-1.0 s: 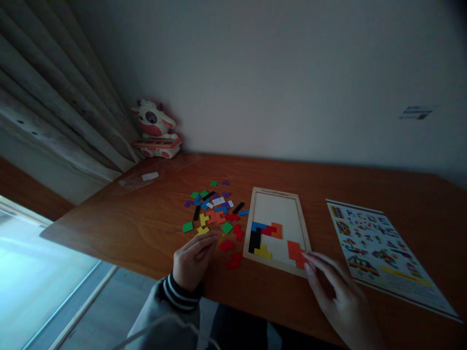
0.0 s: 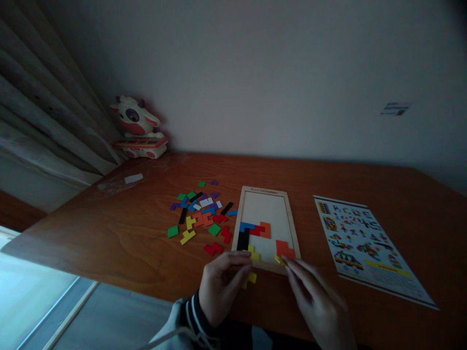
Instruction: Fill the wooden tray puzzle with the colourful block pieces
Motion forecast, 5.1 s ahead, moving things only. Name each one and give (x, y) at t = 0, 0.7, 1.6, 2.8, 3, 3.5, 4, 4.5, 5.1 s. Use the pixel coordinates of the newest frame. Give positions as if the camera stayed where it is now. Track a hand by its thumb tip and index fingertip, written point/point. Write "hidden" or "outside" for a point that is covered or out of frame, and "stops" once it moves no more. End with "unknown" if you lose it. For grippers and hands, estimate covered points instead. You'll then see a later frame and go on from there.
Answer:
yellow T-shaped block: (250, 279) (256, 284) hidden (259, 254) stops
green square block: (172, 231) (172, 231) (172, 231) (172, 231) (172, 231) (175, 234) (178, 240) hidden hidden
green square block: (215, 229) (215, 229) (215, 229) (215, 229) (215, 229) (215, 229) (210, 235) (250, 234) (265, 243)
left hand: (249, 266)/(252, 264) (255, 271)/(262, 266) (260, 279)/(253, 264) (258, 276)/(265, 268) (233, 259)/(241, 251) (180, 237)/(180, 227) (181, 243)/(183, 235) (228, 258)/(229, 253) (260, 257)/(261, 248)
right hand: (292, 276)/(284, 260) (274, 277)/(274, 257) (271, 283)/(267, 278) (267, 269)/(260, 256) (266, 269)/(262, 256) (230, 248)/(227, 240) (210, 236)/(208, 232) (258, 241)/(249, 233) (274, 256)/(263, 246)

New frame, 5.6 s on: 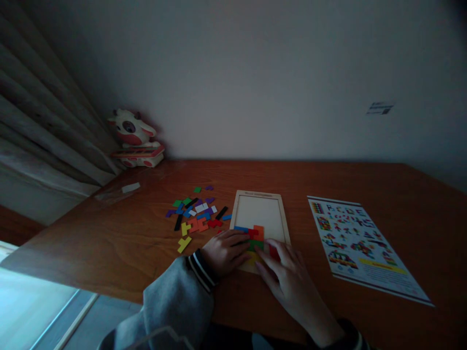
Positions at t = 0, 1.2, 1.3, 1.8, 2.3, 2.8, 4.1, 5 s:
black straight block: (221, 213) (221, 213) (221, 213) (221, 211) (244, 219) (268, 238) (269, 247) (269, 247)
left hand: (249, 257)/(253, 247) (233, 237)/(238, 230) (218, 224)/(222, 218) (220, 215)/(221, 213) (240, 221)/(247, 216) (264, 239)/(270, 242) (253, 242)/(267, 242) (248, 243)/(263, 242)
right hand: (261, 263)/(256, 249) (277, 271)/(273, 253) (277, 272)/(273, 253) (278, 270)/(275, 252) stops

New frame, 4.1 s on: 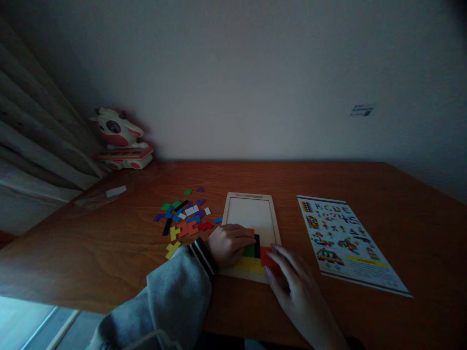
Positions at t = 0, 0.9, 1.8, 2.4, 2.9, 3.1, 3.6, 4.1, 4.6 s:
red zigzag block: hidden hidden hidden hidden (205, 260) (205, 259) (202, 259) (227, 264) (281, 253)
red zigzag block: (205, 277) (205, 277) (205, 277) (205, 273) hidden hidden hidden (222, 274) (239, 269)
left hand: (244, 244)/(258, 244) (239, 246)/(254, 244) (212, 294)/(218, 263) (211, 276)/(217, 261) (207, 271)/(213, 267) (204, 268)/(213, 265) (191, 262)/(206, 258) (216, 266)/(224, 263) (231, 276)/(238, 272)
right hand: (270, 270)/(267, 252) (269, 271)/(267, 251) (268, 275)/(268, 250) (270, 273)/(272, 250) (270, 272)/(275, 249) (271, 271)/(275, 248) (273, 269)/(279, 245) (236, 279)/(235, 259) (288, 254)/(287, 242)

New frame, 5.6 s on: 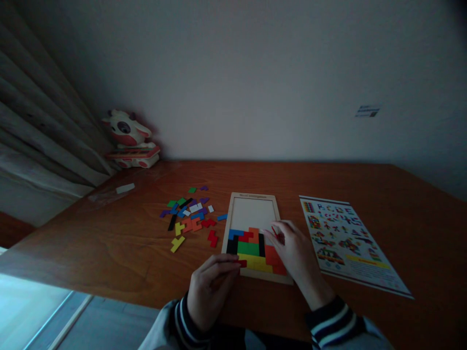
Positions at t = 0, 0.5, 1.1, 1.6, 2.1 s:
red zigzag block: (242, 263) (244, 264) (246, 267) (255, 283) (271, 231)
left hand: (234, 271)/(242, 269) (236, 271)/(243, 269) (238, 271)/(243, 268) (247, 287)/(249, 275) (225, 263)/(234, 256)
right hand: (271, 229)/(271, 227) (283, 252)/(273, 233) (283, 276)/(273, 261) (264, 291)/(258, 283) (281, 236)/(275, 231)

